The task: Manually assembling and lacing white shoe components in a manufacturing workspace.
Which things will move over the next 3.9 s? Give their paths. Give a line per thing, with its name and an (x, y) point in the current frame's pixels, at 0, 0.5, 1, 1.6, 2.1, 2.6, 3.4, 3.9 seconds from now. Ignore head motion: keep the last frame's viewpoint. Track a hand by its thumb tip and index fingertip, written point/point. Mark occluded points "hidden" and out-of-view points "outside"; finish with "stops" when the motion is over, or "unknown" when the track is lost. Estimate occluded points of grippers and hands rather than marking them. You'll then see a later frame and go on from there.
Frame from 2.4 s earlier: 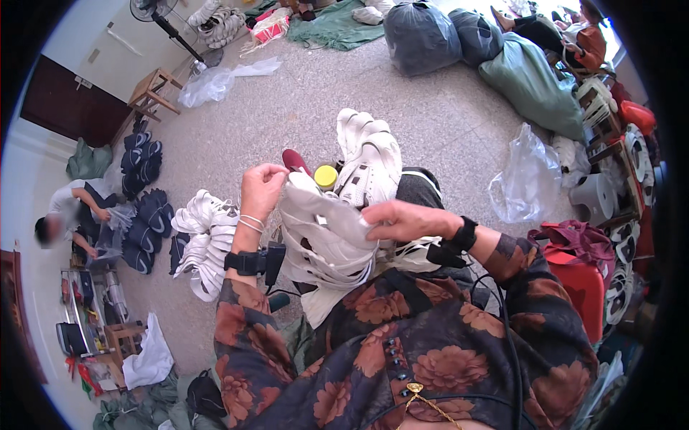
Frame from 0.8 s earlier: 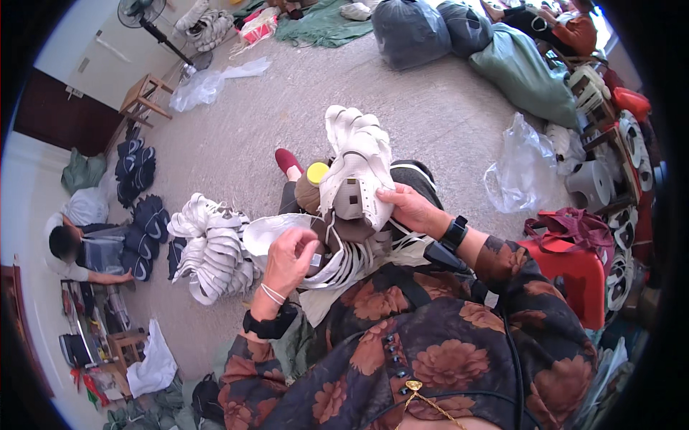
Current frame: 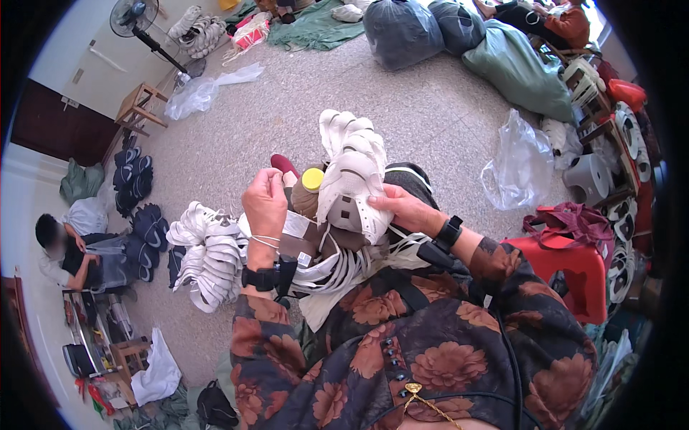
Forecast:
white shoe upper with brown tabs: (354, 200) (351, 195) (352, 196) (316, 187) (321, 207) (370, 229) (363, 212) (349, 200)
stack of white shoe uppers, brown lining showing: (318, 256) (318, 256) (327, 255) (279, 258) (303, 319) (299, 259) (301, 232) (289, 236)
nested stack of white shoe uppers: (351, 142) (351, 142) (351, 142) (351, 142) (351, 142) (361, 171) (353, 161) (344, 161)
left hand: (280, 173)/(281, 173) (316, 211)/(308, 198) (333, 230)/(326, 202) (269, 267)/(266, 255) (272, 275)/(254, 250) (349, 240)/(341, 220) (352, 260)/(346, 235) (349, 236)/(339, 226)
right hand: (370, 197)/(356, 191) (362, 175)/(355, 171) (383, 172)/(385, 153) (313, 177)/(301, 166) (324, 204)/(305, 189) (389, 207)/(377, 203) (377, 225)/(371, 186) (362, 198)/(350, 176)

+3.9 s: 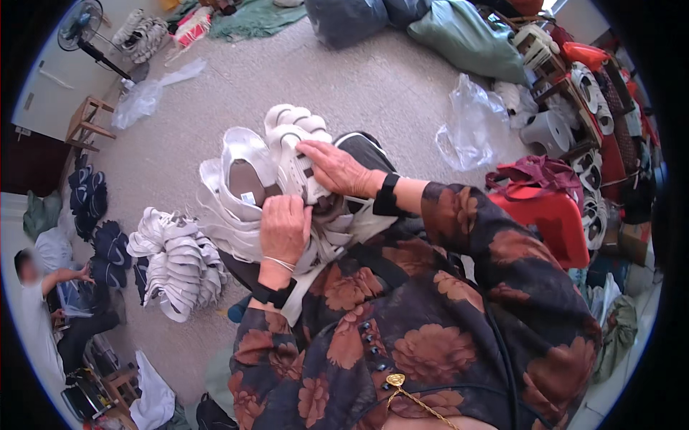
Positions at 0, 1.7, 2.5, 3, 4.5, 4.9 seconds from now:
white shoe upper with brown tabs: (305, 172) (320, 161) (307, 161) (311, 160) (310, 169) (310, 169)
stack of white shoe uppers, brown lining showing: (242, 204) (257, 209) stops
flat white lace tie: hidden (414, 248) (379, 236) (418, 329) hidden hidden
left hand: (310, 211)/(298, 201) (333, 199)/(317, 165) (378, 254)/(370, 258) (437, 428)/(426, 419) (251, 307)/(246, 309) (344, 238)/(341, 233)
right hand: (318, 169)/(302, 147) (472, 279)/(469, 282) (344, 190)/(327, 172) (352, 180)/(334, 171) (422, 115)/(419, 129) (378, 168)/(374, 168)

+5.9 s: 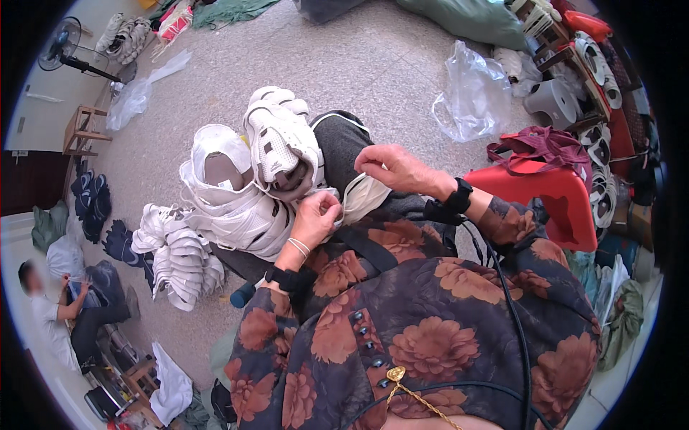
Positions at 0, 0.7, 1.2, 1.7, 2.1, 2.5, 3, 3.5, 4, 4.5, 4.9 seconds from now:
white shoe upper with brown tabs: (284, 156) (284, 156) (284, 156) (281, 144) (295, 170) (292, 157) (292, 159) (295, 161) (287, 161) stops
white shoelace: (340, 204) (341, 201) (330, 211) (298, 182) (321, 200) (329, 191) (356, 159) (343, 176) (341, 179) (336, 182) (336, 185)
left hand: (338, 207)/(337, 208) (335, 218)/(330, 220) (297, 243)/(288, 244) (268, 158)/(256, 156) (282, 191)/(273, 187) (313, 179)/(301, 168) (324, 174)/(305, 160) (323, 176)/(307, 155) (325, 175)/(312, 155) (324, 176)/(318, 159) (306, 166)/(317, 167)
right hand: (364, 168)/(362, 167) (355, 190)/(344, 182) (364, 171)/(369, 187) (312, 159)/(316, 156) (335, 199)/(343, 193) (329, 151)/(343, 162) (364, 90)/(363, 93) (318, 146)/(317, 149) (314, 147)/(316, 143) (306, 146)/(314, 140) (318, 157)/(328, 151)

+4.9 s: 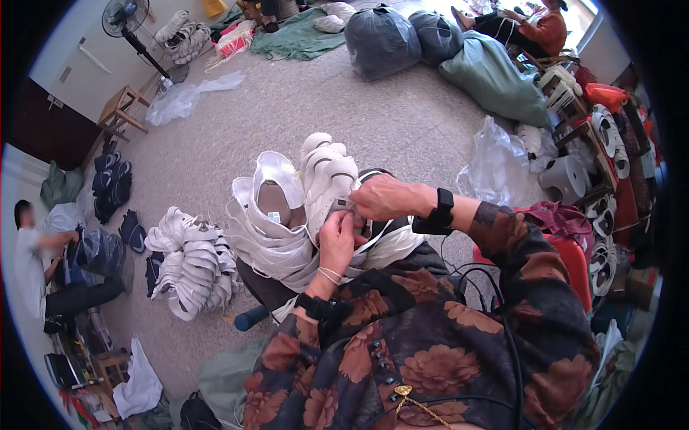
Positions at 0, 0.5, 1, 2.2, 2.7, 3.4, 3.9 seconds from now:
white shoelace: (371, 234) (314, 195) (382, 183) (373, 225) (355, 216) (353, 203) (339, 197)
left hand: (349, 213)/(357, 216) (255, 208)/(269, 216) (350, 236)/(360, 235) (336, 241)/(336, 242) (344, 227)/(341, 226) (339, 218)/(334, 217) (328, 186)/(321, 176)
right hand: (361, 207)/(370, 203) (358, 202)/(358, 189) (418, 138)/(409, 127) (414, 205)/(414, 202) (370, 223)/(364, 218) (361, 194)/(362, 200) (349, 200)/(349, 202)

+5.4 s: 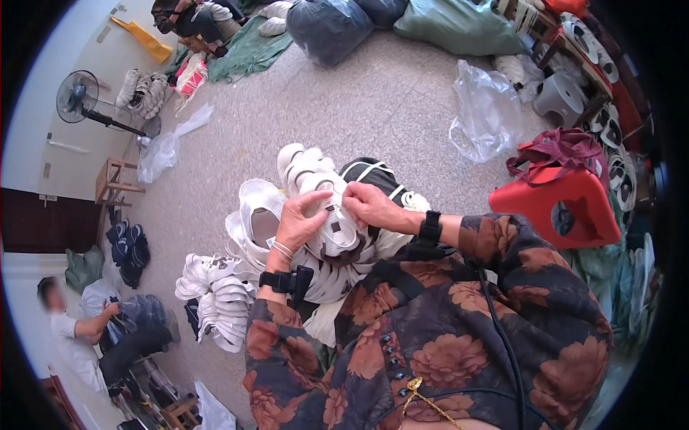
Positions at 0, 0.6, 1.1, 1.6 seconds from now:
left hand: (330, 215)/(331, 194) (332, 211)/(330, 188) (331, 209)/(330, 188) (320, 198)/(327, 184)

